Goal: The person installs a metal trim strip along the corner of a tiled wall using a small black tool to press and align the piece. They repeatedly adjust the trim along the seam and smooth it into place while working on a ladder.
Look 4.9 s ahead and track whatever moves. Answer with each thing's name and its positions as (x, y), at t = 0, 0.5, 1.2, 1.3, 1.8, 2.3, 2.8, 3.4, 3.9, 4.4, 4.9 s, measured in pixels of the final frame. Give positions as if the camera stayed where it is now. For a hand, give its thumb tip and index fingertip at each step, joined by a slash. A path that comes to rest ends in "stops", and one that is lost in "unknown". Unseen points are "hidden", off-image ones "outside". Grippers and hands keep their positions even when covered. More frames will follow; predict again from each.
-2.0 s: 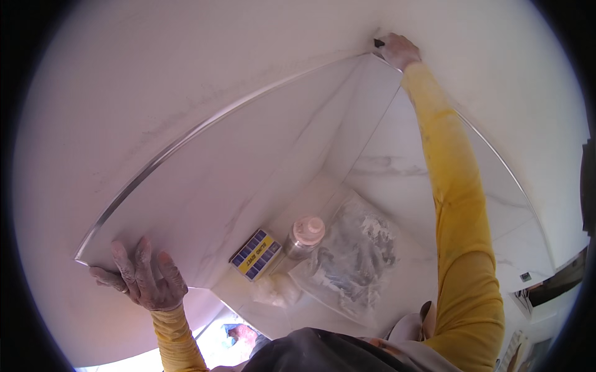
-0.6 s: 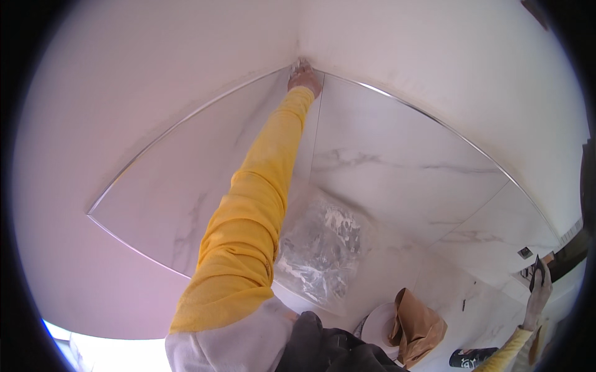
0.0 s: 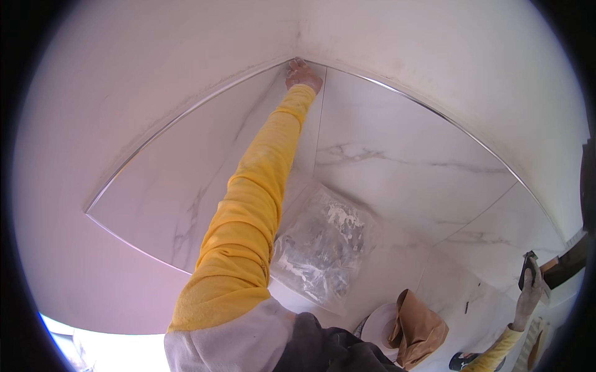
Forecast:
black sandpaper piece: (526, 272) (521, 268) (515, 232) (511, 195) (441, 109) (301, 49) (383, 75) (483, 144) (429, 115) (425, 244) (406, 274)
left hand: (313, 79)/(296, 60) (314, 78)/(299, 57) (347, 84)/(344, 62) (302, 69)/(301, 54) (274, 79)/(286, 74) (286, 81)/(290, 78) (275, 81)/(294, 63) (342, 81)/(314, 70) (327, 80)/(299, 71) (317, 71)/(312, 56) (329, 71)/(306, 52)
right hand: (530, 270)/(531, 260) (523, 267)/(524, 258) (515, 230)/(516, 221) (512, 194)/(512, 185) (441, 110)/(441, 104) (313, 47)/(311, 41) (390, 77)/(391, 80) (482, 146)/(478, 136) (420, 92)/(417, 81) (446, 164)/(443, 160) (403, 285)/(410, 268)

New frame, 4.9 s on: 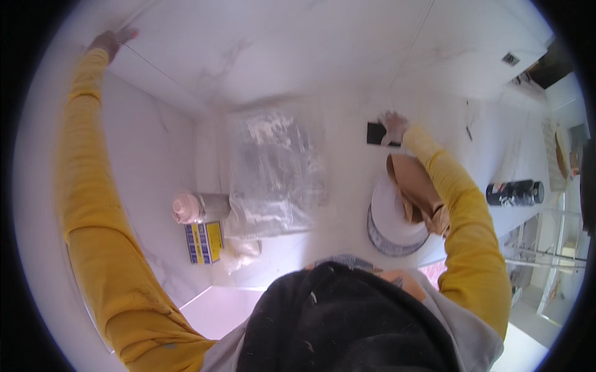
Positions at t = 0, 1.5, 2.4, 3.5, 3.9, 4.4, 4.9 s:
black sandpaper piece: (379, 134) outside outside outside outside (91, 58) outside
left hand: (138, 33)/(111, 42) (158, 26)/(116, 38) (92, 100)/(81, 92) (95, 95)/(100, 88) (96, 100)/(99, 91) (99, 93)/(99, 88) (98, 100)/(100, 92)
right hand: (384, 145)/(380, 124) outside outside outside outside (109, 40)/(112, 33) outside

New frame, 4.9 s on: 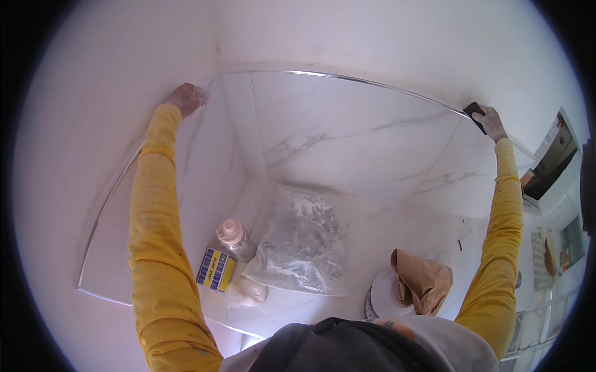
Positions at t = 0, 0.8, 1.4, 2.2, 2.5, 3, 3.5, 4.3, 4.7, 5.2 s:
black sandpaper piece: (476, 115) (249, 67) (424, 95) (455, 107) (465, 84) (484, 111) (480, 92) (491, 111) (485, 103) (368, 80)
left hand: (203, 103)/(204, 99) (195, 104)/(193, 99) (195, 103)/(197, 99) (189, 103)/(193, 101) (359, 90)/(354, 75) (428, 102)/(421, 94) (439, 105)/(432, 97) (463, 113)/(457, 104) (350, 88)/(358, 71) (278, 84)/(286, 70)
right hand: (469, 113)/(468, 106) (258, 66)/(261, 68) (432, 98)/(425, 89) (454, 110)/(457, 105) (463, 92)/(468, 79) (479, 114)/(484, 100) (476, 98)/(479, 87) (491, 104)/(494, 102) (483, 106)/(483, 99) (371, 87)/(375, 79)

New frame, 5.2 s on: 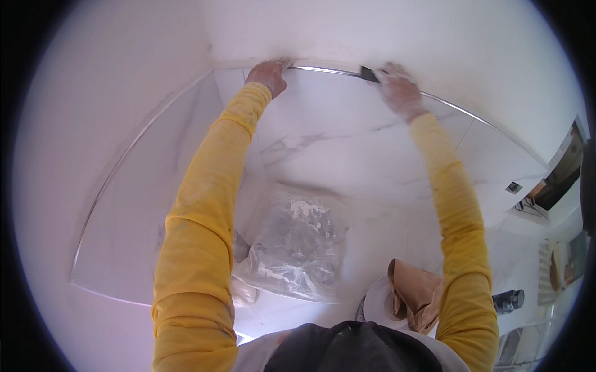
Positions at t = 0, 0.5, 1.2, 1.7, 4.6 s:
black sandpaper piece: (371, 74) (374, 75) (304, 59) (331, 61) hidden
left hand: (273, 80)/(282, 64) (232, 73)/(246, 56) (238, 69)/(245, 56) (238, 67)/(241, 63) (140, 181)/(131, 177)
right hand: (373, 82)/(379, 74) (383, 82)/(372, 72) (321, 67)/(318, 59) (330, 61)/(328, 57) (267, 103)/(269, 102)

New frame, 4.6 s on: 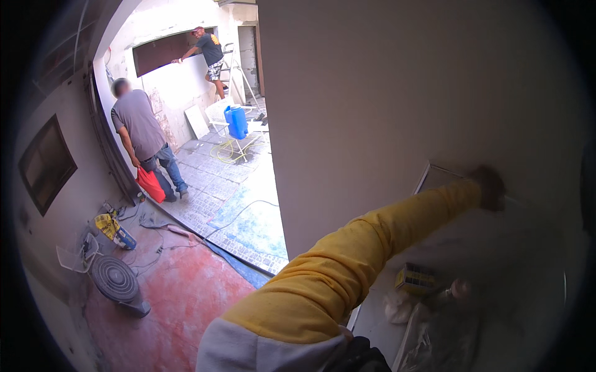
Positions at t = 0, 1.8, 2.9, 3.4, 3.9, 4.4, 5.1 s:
black sandpaper piece: hidden (567, 235) (569, 256) hidden (570, 252) hidden hidden
left hand: (501, 210)/(496, 198) (503, 196)/(504, 185) (501, 194)/(502, 183) (502, 194)/(505, 184) (499, 189)/(499, 180) (500, 191)/(502, 183) (503, 195)/(505, 187)
right hand: (549, 278)/(548, 279) (571, 243)/(572, 245) (572, 265)/(572, 266) unknown

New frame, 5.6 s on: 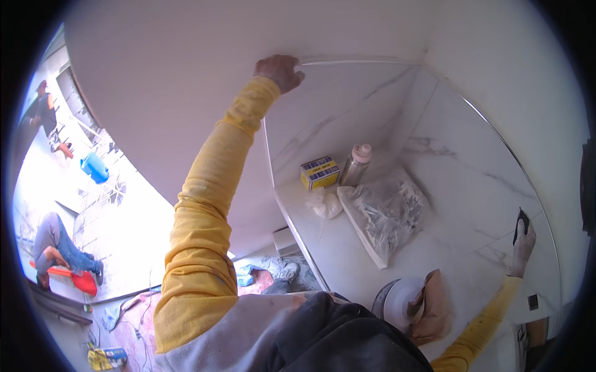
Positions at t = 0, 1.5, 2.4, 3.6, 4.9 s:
black sandpaper piece: (521, 224) (299, 58) (311, 67) (304, 61) (401, 67)
left hand: (302, 74)/(296, 64) (253, 92)/(252, 87) (251, 91)/(245, 67) (248, 81)/(243, 53) (270, 87)/(281, 75)
right hand: (522, 218)/(523, 213) (293, 69)/(289, 59) (311, 69)/(301, 63) (306, 65)/(296, 59) (416, 69)/(408, 61)

